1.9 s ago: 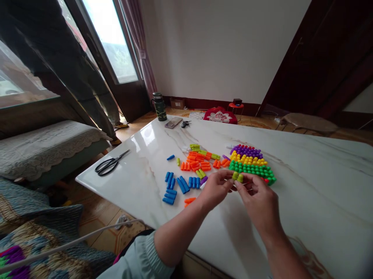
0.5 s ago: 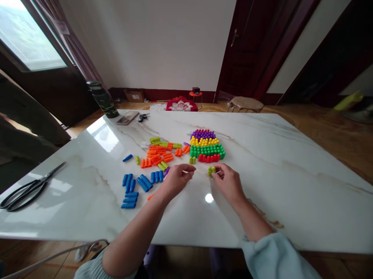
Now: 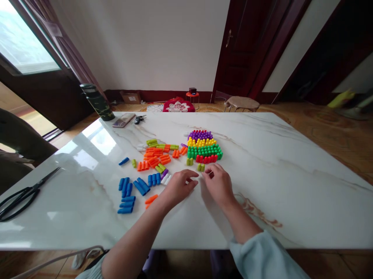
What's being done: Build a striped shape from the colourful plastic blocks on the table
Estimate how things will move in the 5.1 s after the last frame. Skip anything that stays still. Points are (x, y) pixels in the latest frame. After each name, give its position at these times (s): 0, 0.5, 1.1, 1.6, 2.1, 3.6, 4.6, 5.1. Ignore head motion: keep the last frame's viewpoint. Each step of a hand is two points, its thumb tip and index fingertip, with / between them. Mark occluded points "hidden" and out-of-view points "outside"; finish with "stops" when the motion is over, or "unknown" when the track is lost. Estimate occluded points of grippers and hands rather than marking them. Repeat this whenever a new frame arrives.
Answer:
lime green double block: (160, 168) (160, 168) (161, 168) (162, 168) (177, 171) (207, 166) (204, 161) (205, 162)
left hand: (195, 181)/(200, 176) (194, 183)/(201, 175) (166, 167)/(174, 163) (160, 171)/(164, 167) (175, 173)/(181, 169) (187, 183)/(192, 179) (188, 183)/(193, 178) (181, 172)/(184, 167)
right hand: (204, 172)/(204, 172) (202, 174)/(196, 168) (199, 174)/(195, 168) (191, 180)/(188, 178) (191, 175)/(189, 166) (211, 172)/(212, 172) (204, 174)/(202, 167) (195, 180)/(191, 179)

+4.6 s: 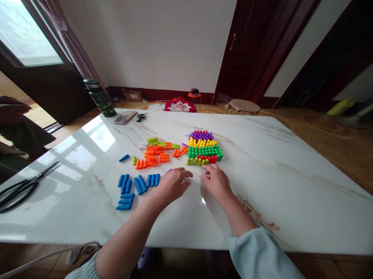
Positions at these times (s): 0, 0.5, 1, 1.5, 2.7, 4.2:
lime green double block: (154, 143) (154, 143) hidden hidden (191, 177) (189, 175)
lime green block cluster: (162, 144) (162, 144) (162, 144) (164, 146) (183, 171) (183, 168)
orange double block: (168, 146) (168, 146) (168, 146) (169, 147) (193, 165) (197, 170)
left hand: (188, 182)/(193, 178) (181, 171)/(185, 167) (164, 146)/(164, 137) (165, 152)/(165, 144) (193, 172)/(183, 180) (193, 167)/(189, 168)
right hand: (204, 174)/(202, 168) (195, 181)/(191, 179) (190, 184)/(186, 182) (189, 183)/(185, 183) (193, 167)/(193, 173) (193, 168)/(192, 169)

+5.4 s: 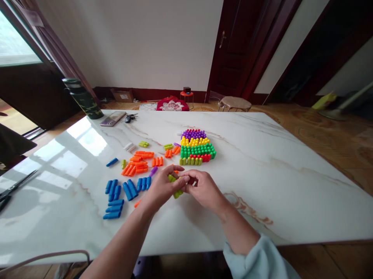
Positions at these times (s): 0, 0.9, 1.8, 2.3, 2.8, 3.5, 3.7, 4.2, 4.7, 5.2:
lime green double block: (178, 192) (207, 160) stops
lime green block cluster: (172, 178) (167, 173) (182, 172) (183, 169) (183, 170) (185, 170) (183, 180) (184, 180) (183, 180) (190, 178)
left hand: (190, 176)/(184, 170) (185, 168)/(181, 169) (180, 167)/(185, 165) (184, 169)/(183, 175) (183, 165)/(187, 173) (183, 168)/(185, 179) (175, 184)/(182, 186) (174, 187)/(182, 181) (175, 186)/(181, 180) (179, 183)/(184, 178)
right hand: (180, 184)/(178, 179) (211, 169)/(210, 168) (185, 173)/(182, 169) (185, 172)/(185, 163) (181, 176)/(182, 161) (182, 177)/(185, 165) (182, 186)/(182, 173) (183, 188)/(180, 175) (184, 187)/(179, 174) (192, 183)/(188, 173)

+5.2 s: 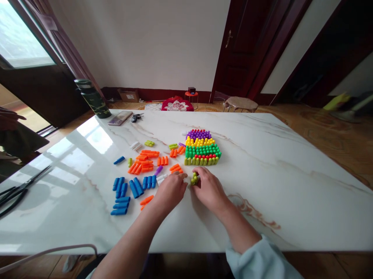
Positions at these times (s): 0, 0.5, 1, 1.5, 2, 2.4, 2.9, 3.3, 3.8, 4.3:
lime green block cluster: (195, 179) (225, 163) (226, 161) (224, 163) (221, 169) (198, 180) (194, 171) (209, 168) (222, 162) (223, 160)
left hand: (184, 183)/(188, 179) (185, 183)/(188, 177) (185, 184)/(188, 177) (185, 184)/(188, 177) (185, 184)/(187, 177) (198, 190)/(200, 179) (201, 180)/(203, 175) (198, 181)/(201, 171) (194, 178)/(196, 172) (194, 178)/(195, 173)
right hand: (197, 184)/(193, 173) (223, 168)/(225, 159) (229, 167)/(225, 154) (229, 168)/(227, 164) (222, 174)/(221, 165) (199, 178)/(200, 176) (195, 175)/(200, 167) (204, 171)/(209, 162) (219, 167)/(222, 158) (225, 166)/(224, 155)

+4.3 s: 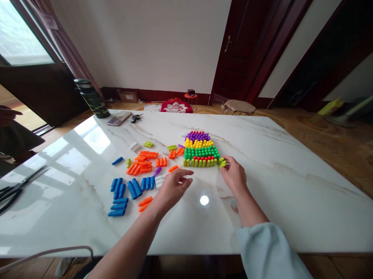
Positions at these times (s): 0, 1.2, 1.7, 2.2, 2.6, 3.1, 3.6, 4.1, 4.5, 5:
lime green double block: (149, 144) (149, 144) (149, 144) hidden hidden hidden (181, 190) (176, 185) (172, 186) hidden
lime green double block: (173, 147) (173, 147) (173, 147) (173, 147) (173, 147) (168, 138) (181, 174) (198, 167) (186, 168) (185, 166)
left hand: (192, 180)/(194, 174) (190, 178)/(192, 173) (170, 162)/(175, 157) (171, 147)/(163, 142) (170, 150)/(173, 145) (168, 144)/(168, 140) (182, 176)/(186, 173) (182, 177)/(176, 166) (178, 177)/(175, 168) (186, 174)/(181, 161)
right hand: (223, 168)/(223, 157) (222, 167)/(222, 160) (188, 179)/(183, 175) (186, 178)/(181, 176) (186, 179)/(181, 176) (188, 177)/(186, 172) (182, 179)/(179, 170) (199, 170)/(198, 167) (192, 173)/(191, 166) (190, 174)/(187, 174)

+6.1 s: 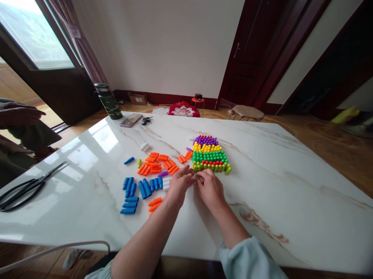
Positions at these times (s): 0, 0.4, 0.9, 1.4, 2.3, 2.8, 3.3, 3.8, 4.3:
lime green double block: hidden (181, 181) (191, 178) (210, 173) (207, 170) stops
lime green single block: (139, 163) (139, 163) (139, 163) (139, 163) (139, 163) (141, 163) (147, 162) (154, 161) (192, 183)
left hand: (194, 175)/(191, 166) (176, 166)/(185, 165) (186, 166)/(194, 164) (189, 174)/(190, 169) (198, 176)/(199, 172) (145, 164)/(146, 159) (147, 167)/(148, 171) (161, 164)/(162, 161) (199, 185)/(192, 184)
right hand: (199, 179)/(196, 175) (191, 178)/(188, 175) (189, 181)/(185, 175) (212, 176)/(210, 171) (206, 179)/(204, 176) (199, 181)/(197, 181) (196, 183)/(193, 182) (195, 182)/(191, 177) (198, 185)/(192, 180)

